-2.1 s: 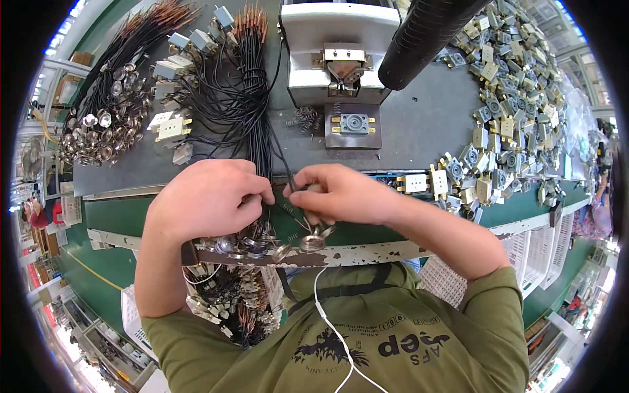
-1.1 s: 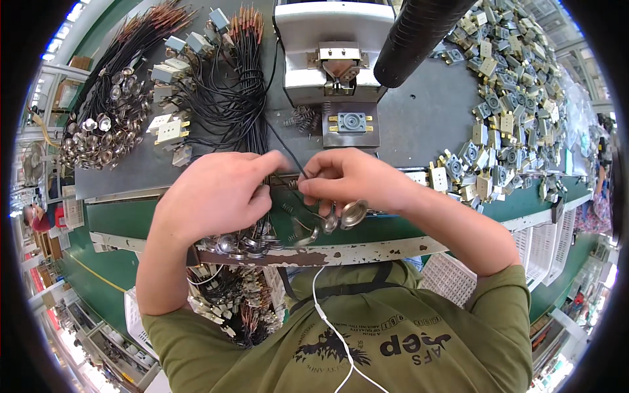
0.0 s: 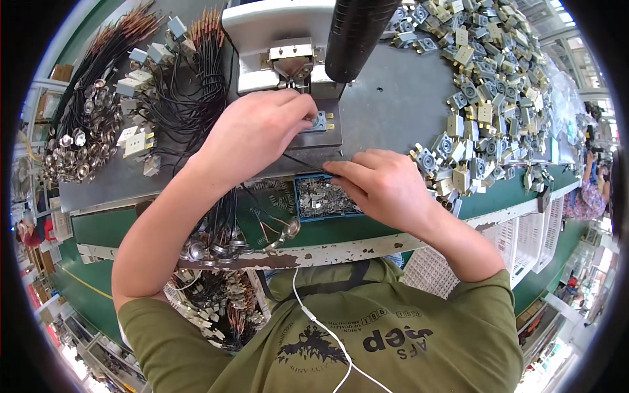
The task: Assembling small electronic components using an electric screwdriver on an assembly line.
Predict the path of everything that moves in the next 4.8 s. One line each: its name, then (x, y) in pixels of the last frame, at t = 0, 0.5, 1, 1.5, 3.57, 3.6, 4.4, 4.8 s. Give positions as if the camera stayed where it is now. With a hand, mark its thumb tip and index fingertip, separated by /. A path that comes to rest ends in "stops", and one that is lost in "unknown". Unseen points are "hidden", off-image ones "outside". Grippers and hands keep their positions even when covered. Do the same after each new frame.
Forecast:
black electric screwdriver: (359, 28) (359, 28) (359, 28) (359, 28) (359, 28) (359, 28) (359, 28) (453, 9)
black-sleeved capillary tube with metal disc: (319, 169) (372, 167) (350, 155) (291, 167) (295, 172) (295, 172) (302, 120) (305, 119)
left hand: (307, 123)/(305, 115) (306, 142)/(306, 127) (292, 161)/(310, 148) (278, 149)/(276, 138) (305, 175)/(284, 161) (304, 176)/(283, 161) (297, 132)/(313, 108) (302, 132)/(310, 109)
right hand: (342, 182)/(330, 167) (361, 187)/(344, 171) (355, 168)/(345, 138) (342, 142)/(314, 140) (334, 174)/(317, 146) (334, 174)/(315, 147) unknown

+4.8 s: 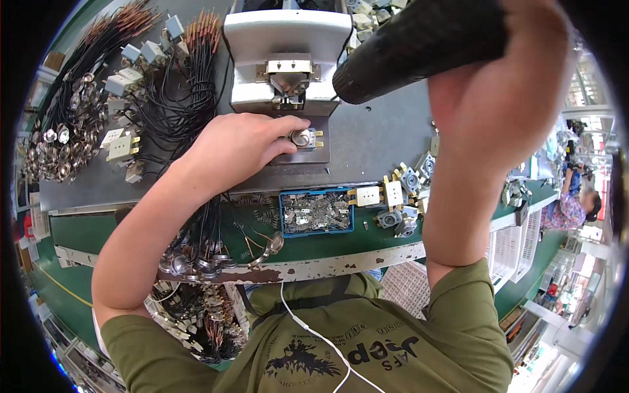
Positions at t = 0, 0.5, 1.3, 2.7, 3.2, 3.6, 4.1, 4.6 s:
black electric screwdriver: (452, 37) (426, 8) outside (434, 51) (401, 55) (449, 78) (428, 15) outside
left hand: (289, 148)/(298, 125) (291, 151)/(299, 126) (294, 151)/(300, 127) (292, 149)/(299, 125) (288, 149)/(295, 125) (289, 217)/(293, 212) (293, 224)/(313, 212) (301, 215)/(315, 201)
right hand: (486, 1)/outside outside outside (316, 51)/(336, 40) (282, 60)/(304, 30) outside outside outside

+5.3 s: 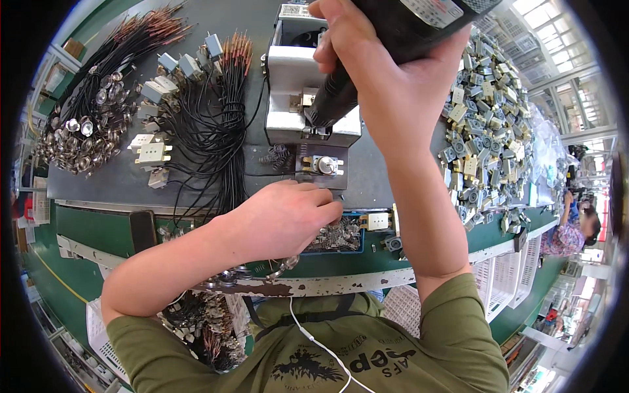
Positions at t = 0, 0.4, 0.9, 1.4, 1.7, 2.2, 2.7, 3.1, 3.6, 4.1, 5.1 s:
black electric screwdriver: (388, 29) (354, 29) (419, 77) (369, 79) (355, 79) (348, 83) (448, 97) (426, 93) (368, 77) stops
gray thermostat housing with brass tabs: (324, 165) (324, 165) (324, 165) hidden hidden hidden (323, 171) (322, 180) hidden hidden hidden
black-sleeved capillary tube with metal disc: (327, 164) (327, 164) (319, 166) hidden hidden hidden (319, 169) (318, 178) hidden hidden hidden
left hand: (314, 227)/(321, 218) (310, 220)/(315, 216) (304, 174)/(301, 167) (294, 177)/(295, 171) (295, 178)/(300, 168) (303, 169)/(297, 149) (307, 179)/(306, 161) (300, 189)/(317, 171) (135, 126)/(133, 109) (296, 158)/(292, 151) (253, 133)/(253, 122)
right hand: (296, 31)/outside (276, 75)/outside (328, 92)/outside (293, 101)/outside (301, 98)/outside (275, 125)/(359, 15) (325, 89)/(415, 14) (412, 38)/(442, 22) (440, 164)/(456, 133) (441, 180)/(449, 168) (336, 183)/(336, 163)

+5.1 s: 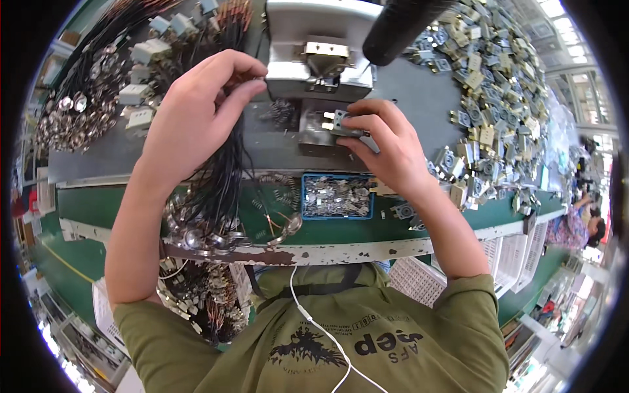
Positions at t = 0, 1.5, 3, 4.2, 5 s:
gray thermostat housing with brass tabs: (346, 124) (325, 122) stops
bundle of black capillary tubes: (224, 152) (224, 152) (194, 131) stops
left hand: (252, 86)/(252, 74) (197, 165)/(203, 159) (171, 148)/(165, 151) stops
right hand: (345, 144)/(345, 121) (244, 177)/(238, 167) (208, 135)/(215, 143) (254, 164)/(251, 158) (253, 150)/(243, 148)

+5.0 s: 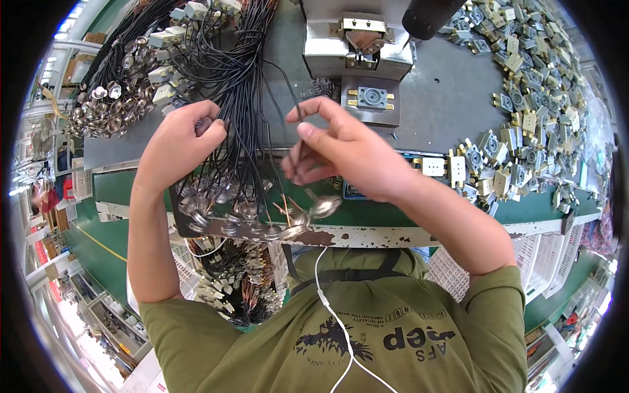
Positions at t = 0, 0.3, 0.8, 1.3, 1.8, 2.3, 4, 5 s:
black-sleeved capillary tube with metal disc: (325, 206) (380, 187) (368, 183) (396, 195) (390, 146) (358, 147) (382, 200) hidden
bundle of black capillary tubes: (239, 106) (245, 110) (258, 66) stops
left hand: (217, 125)/(206, 128) (226, 129)/(212, 134) (295, 149)/(294, 135) (277, 165)/(283, 159) (297, 100)/(304, 82) (362, 97)/(363, 82) (341, 171)/(341, 170) (349, 171)/(354, 169)
right hand: (298, 124)/(287, 123) (323, 131)/(308, 124) (324, 152)/(308, 134) (338, 154)/(322, 128) (387, 156)/(378, 127) (370, 165)/(357, 141) (403, 146)/(411, 142) outside

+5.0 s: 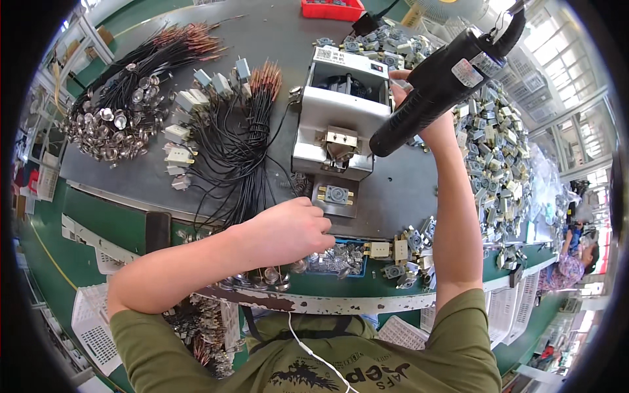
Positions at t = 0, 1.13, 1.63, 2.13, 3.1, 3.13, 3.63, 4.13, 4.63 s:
black electric screwdriver: (440, 86) (440, 86) (440, 86) (440, 86) (440, 86) (440, 86) (408, 120) (453, 116) (438, 98)
black-sleeved capillary tube with metal disc: hidden (359, 207) (375, 195) (354, 212) (336, 190) stops
left hand: (311, 246)/(315, 244) (309, 205)/(316, 195) (320, 214)/(321, 208) (317, 217)/(314, 208) (329, 196)/(337, 179) (326, 197)/(334, 180) stops
right hand: (403, 93)/(404, 86) (364, 202)/(346, 185) (383, 196)/(367, 180) (350, 225)/(347, 198) (397, 194)/(398, 165) (408, 191)/(411, 159) (448, 114)/(488, 93) (407, 88)/(432, 65) (414, 103)/(419, 83)

